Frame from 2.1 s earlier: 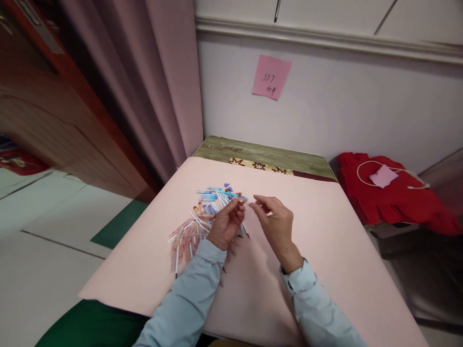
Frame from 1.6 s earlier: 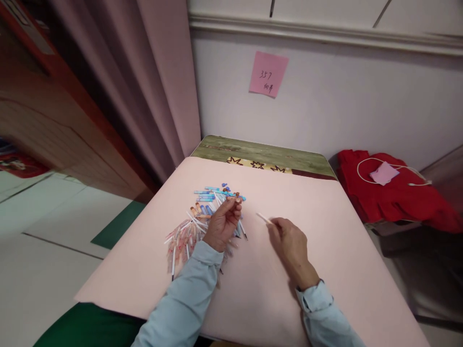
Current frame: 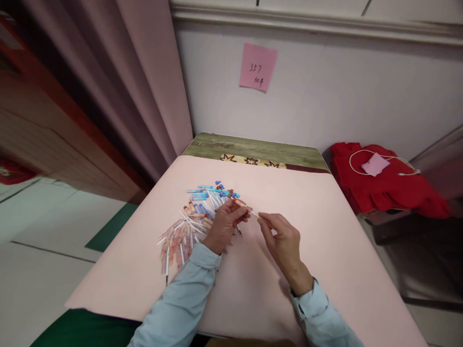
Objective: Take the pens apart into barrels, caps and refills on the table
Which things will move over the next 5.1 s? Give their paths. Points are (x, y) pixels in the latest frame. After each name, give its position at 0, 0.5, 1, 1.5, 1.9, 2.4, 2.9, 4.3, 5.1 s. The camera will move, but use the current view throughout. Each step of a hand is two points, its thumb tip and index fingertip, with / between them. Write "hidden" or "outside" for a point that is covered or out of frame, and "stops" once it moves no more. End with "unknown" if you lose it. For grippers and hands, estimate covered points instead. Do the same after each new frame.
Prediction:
orange pen cap with brown top: (239, 203) (240, 203) (235, 200) (227, 197) (243, 206) (228, 198) (218, 193) (234, 201) (234, 200)
pink pen barrel with white refill: (258, 216) (258, 217) (259, 216) (254, 219) (267, 206) (267, 206) (264, 187) (254, 213) (248, 212)
left hand: (247, 208)/(245, 207) (248, 208)/(245, 208) (243, 205)/(240, 206) (228, 197)/(229, 193) (251, 213)/(249, 203) (231, 199)/(231, 194) (216, 195)/(216, 190) (241, 205)/(240, 202) (240, 203)/(240, 204)
right hand: (263, 220)/(258, 216) (263, 220)/(258, 216) (264, 220)/(260, 216) (259, 220)/(258, 216) (253, 212)/(247, 214) (251, 210)/(248, 210) (264, 191)/(264, 184) (255, 215)/(257, 213) (249, 213)/(250, 216)

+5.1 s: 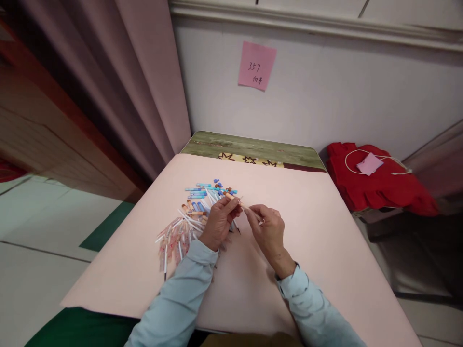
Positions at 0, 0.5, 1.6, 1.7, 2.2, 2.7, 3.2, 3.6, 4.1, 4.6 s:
right hand: (247, 210)/(248, 213) (251, 209)/(248, 221) (250, 213)/(251, 213) (251, 213)/(251, 212) (252, 211)/(250, 219) (250, 213)/(252, 214) (248, 214)/(251, 211) (252, 212)/(249, 225) (247, 214)/(247, 220) (244, 215)/(243, 215)

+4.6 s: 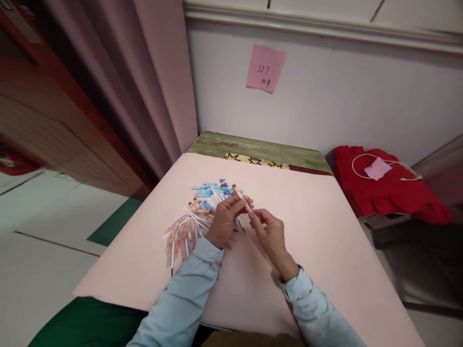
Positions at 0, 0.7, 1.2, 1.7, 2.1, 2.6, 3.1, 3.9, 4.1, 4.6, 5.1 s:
orange pen cap with brown top: (238, 192) (238, 195) (239, 195) (247, 193) (257, 186) (257, 187) (256, 186) (246, 193) stops
pink pen barrel with white refill: (248, 208) (250, 210) (249, 212) (255, 207) (262, 199) (263, 198) (262, 198) (256, 203) (255, 203) (255, 204) (252, 206)
left hand: (246, 201)/(248, 198) (246, 201)/(250, 203) (245, 201)/(251, 206) (249, 201)/(249, 199) (221, 179)/(219, 179) (227, 185)/(221, 185) unknown
right hand: (251, 214)/(250, 214) (251, 214)/(251, 213) (253, 211)/(245, 223) (257, 210)/(254, 208) (266, 202)/(259, 203) (266, 201)/(259, 204) (267, 202)/(259, 204) (259, 206)/(254, 206) (258, 206)/(253, 206) (256, 207)/(252, 207) (253, 208)/(252, 211)

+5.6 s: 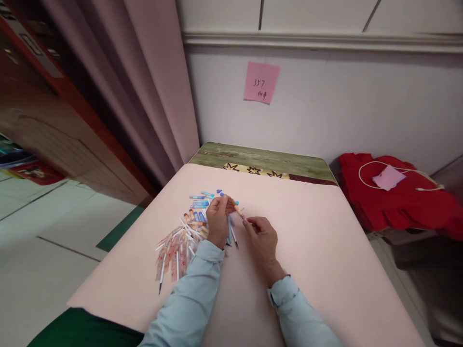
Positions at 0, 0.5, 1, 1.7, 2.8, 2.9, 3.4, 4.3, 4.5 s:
orange pen cap with brown top: (236, 209) (235, 208) (235, 205) (329, 194) (325, 198) stops
pink pen barrel with white refill: (245, 220) (243, 221) (243, 219) (332, 207) (331, 214) stops
left hand: (229, 197)/(229, 200) (228, 196)/(229, 200) (218, 194)/(228, 199) (221, 192)/(230, 198) (222, 193)/(233, 200) (226, 193)/(236, 199) (183, 220)/(180, 220) (215, 236)/(211, 232) (224, 242)/(210, 232)
right hand: (247, 221)/(247, 222) (245, 223)/(245, 221) (246, 222)/(246, 221) (335, 211)/(336, 213) (292, 214)/(292, 214) (270, 221)/(269, 222) (255, 234)/(252, 236) stops

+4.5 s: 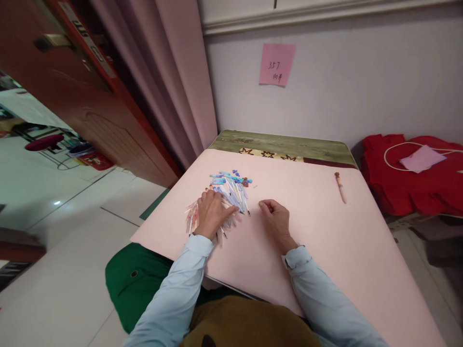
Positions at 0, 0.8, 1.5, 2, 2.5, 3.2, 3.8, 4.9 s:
translucent pink pen barrel: hidden hidden hidden (258, 204) (253, 211) (260, 207) (256, 211) (274, 198)
white pen refill: hidden hidden hidden hidden (225, 202) (240, 200) (236, 199) (273, 190)
left hand: (236, 207)/(225, 199) (239, 211)/(226, 200) (237, 206)/(227, 193) (258, 213)/(257, 191) (227, 193)/(224, 188) (245, 197)/(246, 199) (238, 194)/(237, 195) (253, 185)/(254, 186)
right hand: (262, 203)/(260, 206) (262, 203)/(260, 206) (262, 202)/(260, 205) (257, 206)/(255, 205) (254, 213)/(256, 215) (257, 210)/(260, 217) (257, 210)/(255, 215) (274, 198)/(271, 195)

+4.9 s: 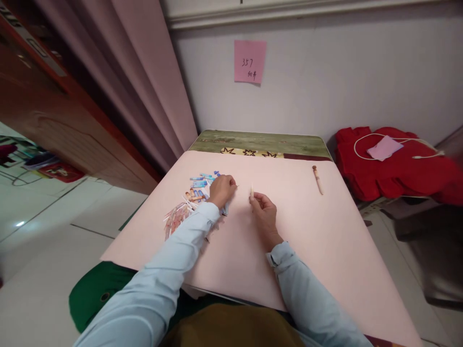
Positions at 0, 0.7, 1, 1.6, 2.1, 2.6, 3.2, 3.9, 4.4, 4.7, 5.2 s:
translucent pink pen barrel: (252, 199) (257, 195) (252, 198) (249, 208) (252, 212) (252, 212) (252, 212) (249, 208) (246, 207) stops
white pen refill: (251, 191) (257, 184) (248, 191) (242, 204) stops
left hand: (233, 186)/(235, 187) (237, 184)/(239, 183) (235, 196)/(236, 198) (237, 220)/(237, 223) (226, 214)/(226, 216) (230, 214)/(230, 214) (227, 213)/(226, 218) (214, 207)/(216, 212) (182, 200)/(185, 201) (177, 201)/(178, 201) (188, 200)/(190, 198)
right hand: (253, 198)/(251, 196) (256, 196)/(254, 194) (254, 199)/(252, 197) (251, 207)/(249, 203) (229, 218)/(229, 215) (233, 217)/(231, 216) (232, 218)/(230, 219) (255, 200)/(254, 201) (241, 212)/(241, 214) stops

